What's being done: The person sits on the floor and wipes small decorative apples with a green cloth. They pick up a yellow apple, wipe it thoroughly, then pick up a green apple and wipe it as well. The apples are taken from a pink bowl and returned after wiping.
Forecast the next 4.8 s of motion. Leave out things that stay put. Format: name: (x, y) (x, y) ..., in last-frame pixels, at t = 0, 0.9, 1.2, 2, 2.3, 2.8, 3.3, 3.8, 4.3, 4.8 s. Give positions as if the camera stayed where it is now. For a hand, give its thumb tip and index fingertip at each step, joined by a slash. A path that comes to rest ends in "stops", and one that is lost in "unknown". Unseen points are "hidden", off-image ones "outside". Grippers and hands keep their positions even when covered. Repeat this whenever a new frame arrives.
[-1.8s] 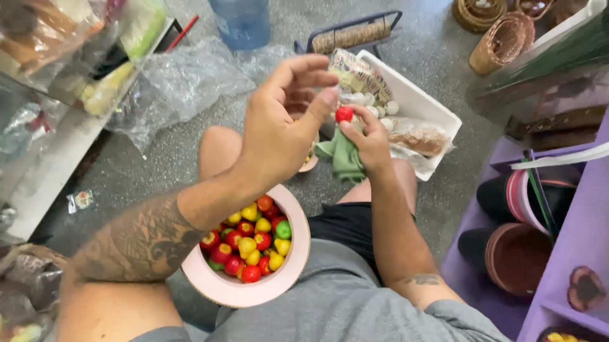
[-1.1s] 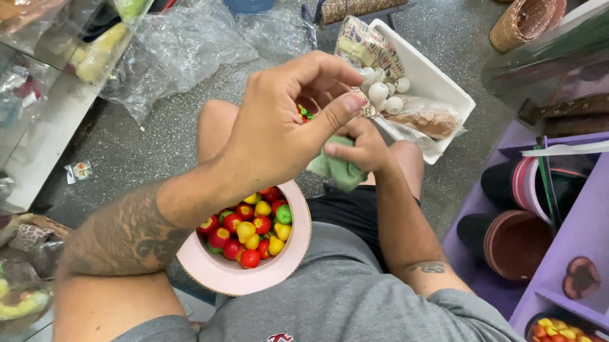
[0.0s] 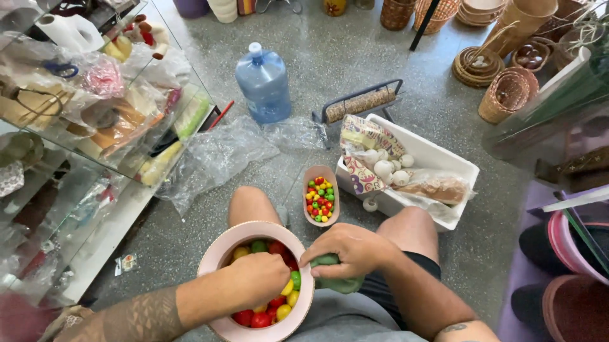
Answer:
green cloth: (335, 276) (336, 278) (334, 283) (373, 173) (367, 175) (371, 178) (365, 169) (365, 179) (367, 173) (374, 173)
small yellow decorative fruit: hidden hidden (369, 204) (363, 166) (369, 179) (369, 188) (366, 172) (368, 177) (369, 178) (381, 188)
left hand: (261, 294)/(268, 287) (299, 254)/(296, 242) (379, 223)/(377, 203) (368, 170)/(363, 157) (372, 178)/(370, 167) (366, 179)/(378, 174) (373, 183)/(367, 160) (362, 176)/(363, 165) (366, 180)/(371, 162) (377, 190)/(382, 173)
right hand: (312, 276)/(298, 268) (311, 279)/(297, 267) (312, 280)/(299, 267) (398, 191)/(383, 156) (392, 175)/(381, 165) (393, 165)/(382, 168) (381, 177)/(369, 169) (385, 176)/(369, 176) (385, 178)/(378, 177) (406, 162)/(388, 168)

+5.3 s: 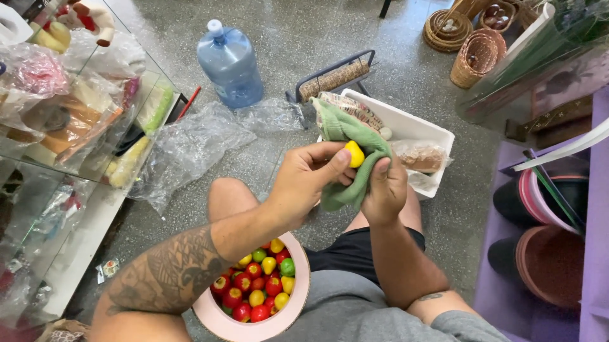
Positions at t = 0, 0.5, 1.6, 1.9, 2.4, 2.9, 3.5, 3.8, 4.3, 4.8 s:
green cloth: (356, 154) (352, 148) (348, 161) (354, 153) (348, 164) (341, 152) stops
small yellow decorative fruit: (353, 154) (353, 158) (350, 154) (350, 153) (351, 168) (354, 165) (351, 156) (350, 162) (354, 164) (355, 168)
left hand: (348, 152)/(355, 148) (348, 156)/(351, 153) (350, 156)/(350, 137) (355, 165)/(349, 140) (353, 180)/(346, 158) (356, 181)/(354, 148) (348, 158)/(346, 138) (340, 155)/(347, 154) (348, 171)/(347, 161) (349, 163)/(344, 178)
right hand: (393, 153)/(363, 157) (374, 167)/(363, 155) (385, 146)/(355, 153) (390, 154)/(354, 151) (379, 160)/(364, 159) (383, 168)/(349, 141) (375, 155)/(356, 142) (370, 167)/(355, 131) (372, 175)/(360, 118) (374, 171)/(348, 164)

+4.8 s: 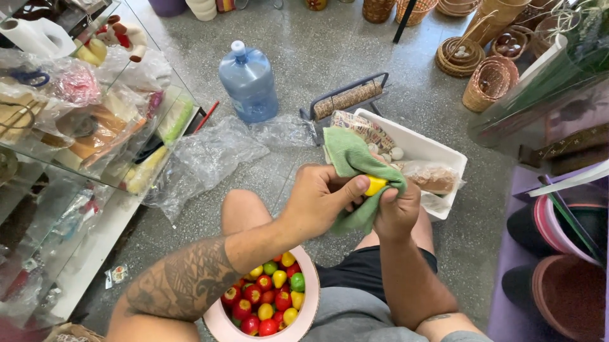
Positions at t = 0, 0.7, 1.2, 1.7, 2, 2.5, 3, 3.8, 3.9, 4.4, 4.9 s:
green cloth: (362, 173) (356, 175) (363, 168) (369, 171) (389, 163) (362, 163) (361, 173) (355, 175) (355, 174) (365, 176) (355, 174)
small yellow decorative fruit: (374, 185) (373, 188) (367, 178) (377, 185) (369, 170) (363, 166) (372, 176) (368, 176) (371, 178) (367, 181) (369, 183)
left hand: (369, 180)/(363, 195) (366, 176)/(363, 204) (377, 194)/(361, 172) (380, 188)/(377, 174) (358, 162)/(371, 156) (368, 177)/(358, 152) (372, 173)/(370, 177) (368, 172)/(367, 185) (370, 174)/(368, 188) (365, 174)/(363, 190) (373, 178)/(364, 186)
right hand: (393, 189)/(366, 181) (380, 204)/(360, 174) (390, 184)/(374, 191) (402, 179)/(386, 160) (439, 150)/(401, 143) (381, 171)/(380, 139) (396, 170)/(379, 175) (395, 191)/(356, 204) (386, 191)/(363, 201) (386, 176)/(382, 186) (371, 184)/(360, 171)

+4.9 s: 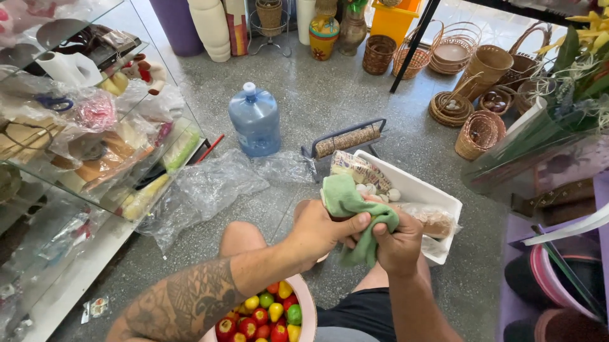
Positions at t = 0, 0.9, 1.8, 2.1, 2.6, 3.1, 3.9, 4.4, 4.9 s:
green cloth: (360, 213) (361, 216) (385, 211) (369, 213) (363, 211) (370, 209) (391, 209) (386, 206) (376, 207)
small yellow decorative fruit: (372, 222) (375, 226) (365, 213) (374, 224) (365, 214) (367, 215) (364, 197) (365, 205) (362, 205)
left hand: (377, 218)/(367, 225) (374, 217)/(371, 232) (374, 227)/(358, 206) (377, 228)/(370, 220) (368, 219)/(365, 206) (357, 211)/(363, 205) (357, 198)/(370, 185) (365, 210)/(365, 194) (363, 210)/(361, 196)
right hand: (376, 224)/(364, 211) (385, 237)/(361, 206) (427, 203)/(398, 203) (392, 230)/(366, 199) (373, 228)/(367, 191) (381, 224)/(388, 199) (423, 194)/(395, 179) (376, 213)/(389, 213) (377, 203)/(378, 204)

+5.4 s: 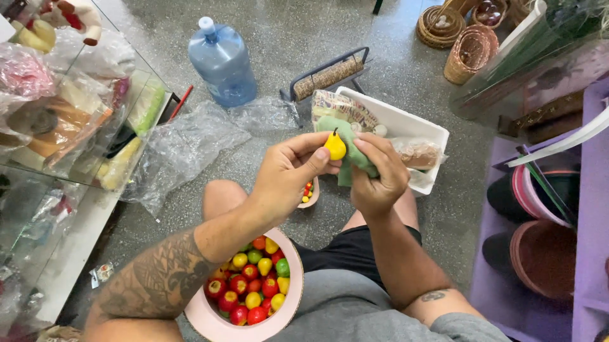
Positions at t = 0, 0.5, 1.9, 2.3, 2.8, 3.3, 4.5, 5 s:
green cloth: (348, 147) (351, 150) (346, 151) (341, 158) (354, 155) (337, 166) (343, 167) (337, 170)
small yellow decorative fruit: (335, 147) (342, 154) (332, 144) (335, 141) (339, 147) (344, 158) (335, 151) (340, 157)
left hand: (327, 149)/(334, 134) (340, 163)/(337, 142) (333, 150)/(329, 132) (332, 147)/(331, 128) (340, 156)/(334, 131) (341, 161)/(344, 143) (338, 153)/(334, 130) (336, 157)/(340, 141)
right hand: (352, 145)/(355, 142) (352, 154)/(361, 151) (344, 147)/(345, 148) (329, 145)/(340, 128) (389, 132)/(366, 126) (367, 143)/(351, 139) (369, 139)/(353, 142) (367, 136)/(347, 141)

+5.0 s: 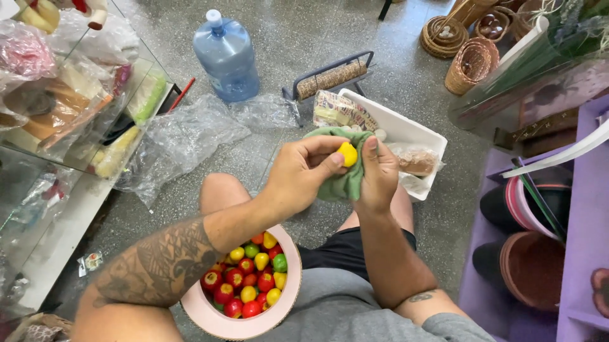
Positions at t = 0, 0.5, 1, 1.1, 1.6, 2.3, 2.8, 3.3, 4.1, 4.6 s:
green cloth: (343, 167) (346, 160) (348, 163) (352, 167) (357, 167) (354, 152) (354, 144) (346, 154) (345, 161) (340, 171)
small yellow decorative fruit: (347, 155) (345, 152) (347, 158) (349, 156) (345, 143) (341, 139) (337, 136) (334, 134) (330, 138) (337, 143)
left hand: (344, 154)/(348, 139) (346, 155)/(344, 134) (353, 166)/(350, 143) (354, 161)/(353, 139) (344, 135)/(346, 125) (343, 133)/(343, 125) (336, 128)/(338, 122) (341, 132)/(338, 118) (338, 136)/(334, 122) (344, 141)/(338, 127)
right hand: (375, 135)/(354, 139) (370, 139)/(357, 139) (367, 142)/(358, 147) (379, 136)/(360, 142) (351, 163)/(365, 151) (355, 137)/(366, 126) (355, 125)/(368, 112) (336, 165)/(356, 132) (343, 151)/(357, 137) (338, 147)/(350, 136)

